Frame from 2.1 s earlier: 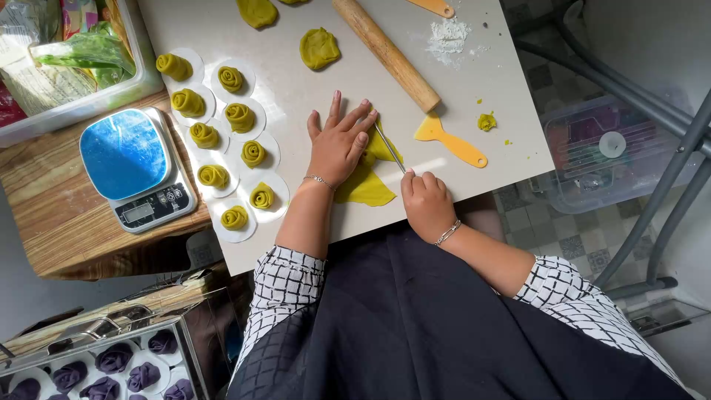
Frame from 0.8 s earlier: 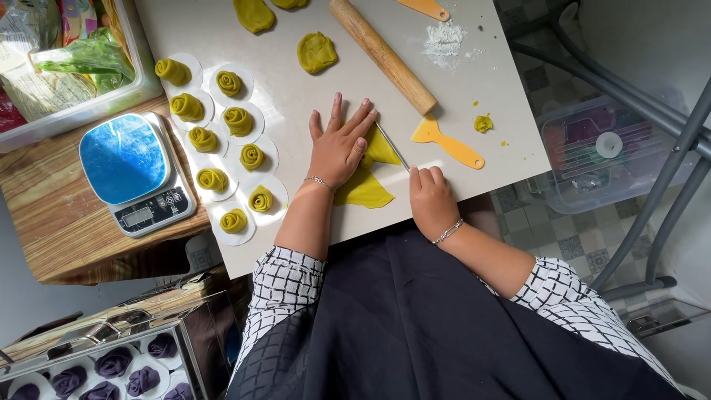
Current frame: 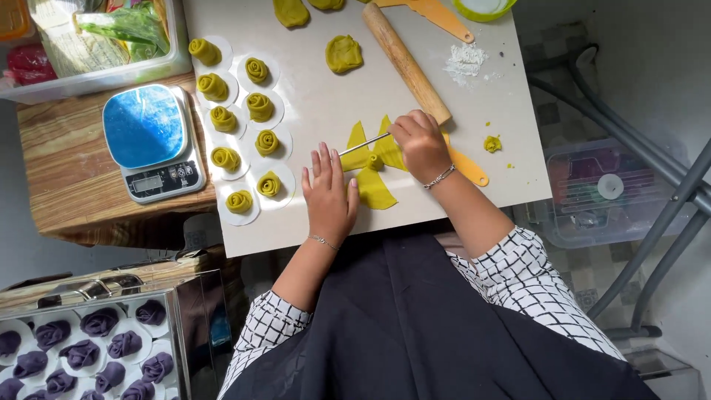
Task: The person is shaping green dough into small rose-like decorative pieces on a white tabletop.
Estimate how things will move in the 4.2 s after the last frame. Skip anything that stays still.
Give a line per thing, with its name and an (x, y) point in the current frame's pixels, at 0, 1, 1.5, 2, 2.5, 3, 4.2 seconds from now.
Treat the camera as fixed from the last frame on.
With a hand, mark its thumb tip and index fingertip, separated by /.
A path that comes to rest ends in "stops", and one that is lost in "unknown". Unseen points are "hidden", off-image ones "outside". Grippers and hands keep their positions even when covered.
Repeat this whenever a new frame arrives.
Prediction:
thin metal rod: (372, 141) (352, 166) (351, 165) (350, 164) (348, 161) (349, 163) (340, 157)
left hand: (354, 180)/(336, 151) (397, 198)/(367, 167) (396, 192)/(363, 163) (394, 185)/(360, 159) unknown
right hand: (398, 131)/(390, 130) (387, 149)/(376, 141) (394, 150)/(374, 138) (394, 152)/(370, 139) (390, 148)/(365, 134) (393, 152)/(371, 142) (382, 137)/(357, 129)

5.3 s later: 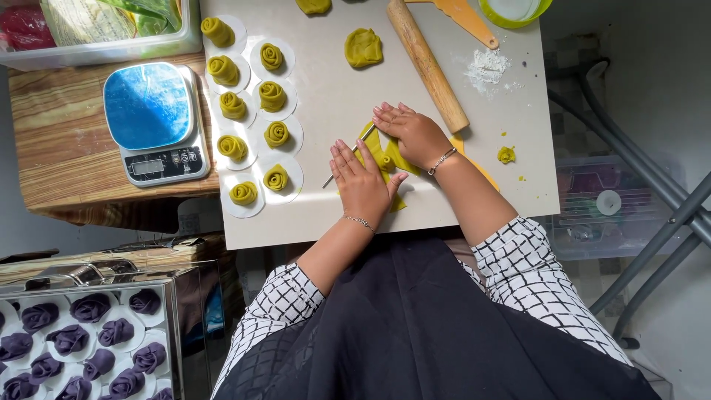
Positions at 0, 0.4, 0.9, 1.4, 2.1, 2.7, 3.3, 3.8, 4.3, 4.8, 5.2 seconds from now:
thin metal rod: (353, 152) (346, 147) (351, 136) (477, 88) (466, 96) stops
small orange plastic scraper: (468, 161) (468, 161) (468, 161) (468, 161) (470, 172) (464, 195) (436, 197) (429, 167) (420, 143) (436, 127) (473, 170)
left hand: (408, 175)/(359, 142) (401, 163)/(349, 135) (382, 160)/(338, 134) (370, 157)/(367, 133) (359, 156)/(356, 137) (343, 156)/(349, 144) (390, 129)/(391, 114) (389, 132)/(386, 120) (397, 134)/(390, 111) (400, 140)/(397, 98) (399, 143)/(402, 114)
right hand: (397, 129)/(373, 123) (386, 124)/(362, 116) (375, 111)/(374, 112) (498, 136)/(495, 136) (471, 176)/(479, 170) (470, 211)/(469, 190) (442, 215)/(441, 199) (436, 177)/(431, 162) (431, 153)/(422, 136) (448, 141)/(436, 128) (481, 175)/(480, 158)

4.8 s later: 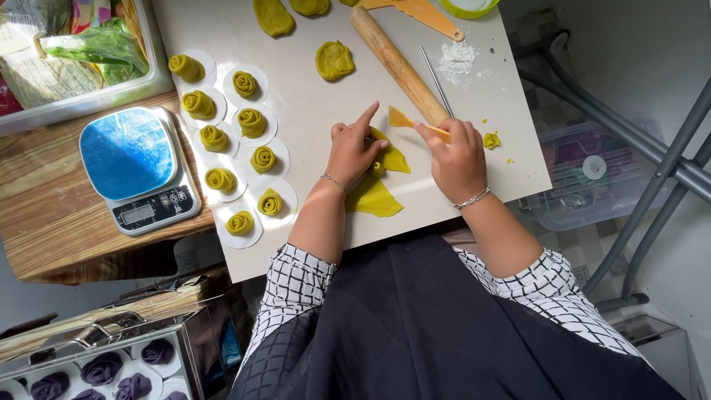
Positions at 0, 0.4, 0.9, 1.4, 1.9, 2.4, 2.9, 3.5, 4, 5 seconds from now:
small orange plastic scraper: (420, 127) (462, 161) (470, 163) stops
left hand: (386, 144)/(376, 104) (386, 147)/(384, 118) (382, 145)/(384, 118) (378, 145)/(377, 120) (374, 142)/(372, 119) (372, 150)/(377, 148) (371, 167)/(372, 158) (368, 177)/(360, 178) (366, 182)/(365, 182) (378, 179)/(362, 172)
right hand: (434, 138)/(419, 127) (470, 165)/(466, 149) (394, 161)/(395, 156) (394, 161)/(396, 149) (393, 164)/(395, 152) (380, 178)/(388, 165) (383, 179)/(388, 176) (381, 181)/(385, 183) (388, 179)/(390, 182) (394, 177)/(395, 181)

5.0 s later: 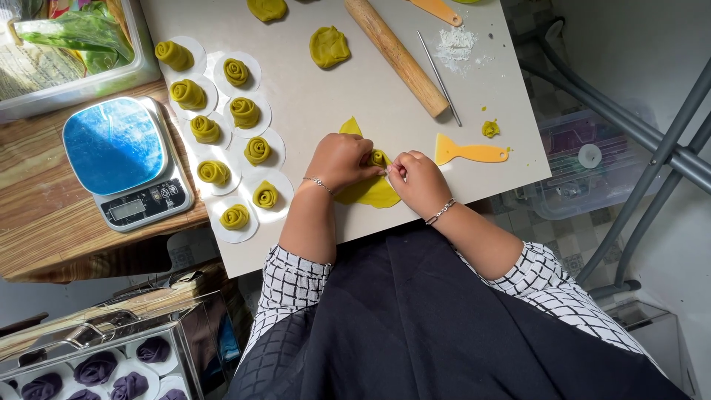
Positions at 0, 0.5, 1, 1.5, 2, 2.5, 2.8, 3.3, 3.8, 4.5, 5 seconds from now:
small orange plastic scraper: (470, 152) (470, 152) (470, 152) (470, 152) (470, 152) (470, 152) (470, 152) (470, 152) (468, 154) (459, 155) (454, 186)
left hand: (377, 170)/(361, 164) (378, 169)/(361, 163) (368, 162)/(360, 169) (370, 171)/(358, 166) (365, 162)/(357, 159) (365, 167)/(355, 159) (367, 164)/(356, 158) (376, 167)/(356, 158) (351, 165)/(348, 158) (395, 206)/(370, 176) (376, 206)/(361, 188)
right hand: (393, 169)/(395, 172) (397, 170)/(396, 172) (381, 178)/(382, 177) (395, 168)/(387, 166) (375, 163)/(380, 149) (382, 160)/(382, 149) (379, 162)/(381, 150) (389, 150)/(386, 145) (458, 154)/(461, 143) (465, 167)/(472, 155) (460, 201)/(462, 186)

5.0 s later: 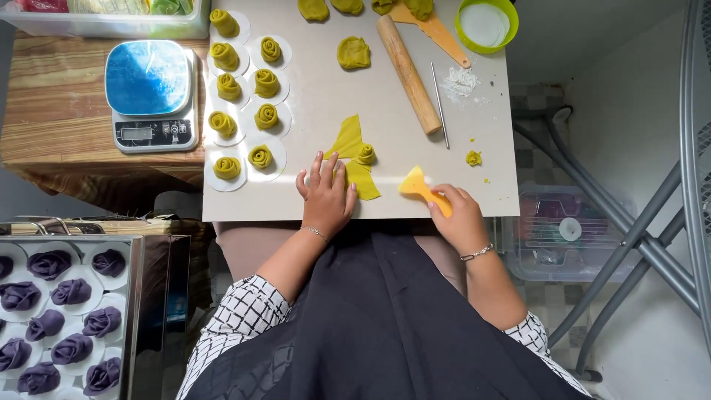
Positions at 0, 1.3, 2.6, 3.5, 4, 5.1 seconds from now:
small orange plastic scraper: (428, 193) (374, 203) (346, 197) (421, 159) (417, 152) (423, 157)
left hand: (352, 185)/(344, 167) (313, 176)/(315, 166) (336, 175)/(346, 164) (341, 178)/(350, 167) (346, 184)/(352, 169) (350, 162)/(349, 151)
right hand: (429, 204)/(433, 190) (386, 214)/(389, 204) (364, 212)/(369, 198) (363, 198)/(380, 181) (404, 169)/(414, 159) (364, 185)/(369, 180)

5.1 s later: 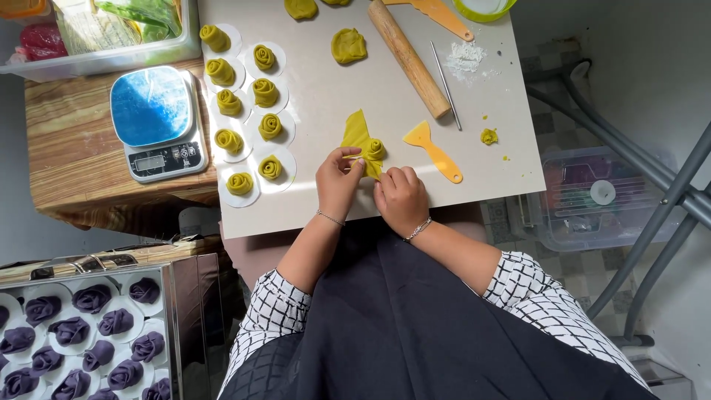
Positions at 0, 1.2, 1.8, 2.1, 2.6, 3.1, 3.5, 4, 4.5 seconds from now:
wide green dough petal: (368, 164) (379, 150) (380, 161) (378, 161) (375, 152) stops
left hand: (360, 162)/(358, 152) (359, 147)/(357, 140) (363, 158)/(352, 145) (370, 168)/(364, 154) (367, 158)/(361, 144) (363, 149)/(360, 145) (358, 147)/(358, 141) stops
right hand: (378, 184)/(382, 178) (400, 145)/(391, 138) (391, 168)/(390, 150) (393, 160)/(392, 146) (390, 147)/(388, 139) (388, 135)/(385, 132) (379, 131)/(378, 131) (381, 135)/(373, 130) (371, 164)/(362, 131)

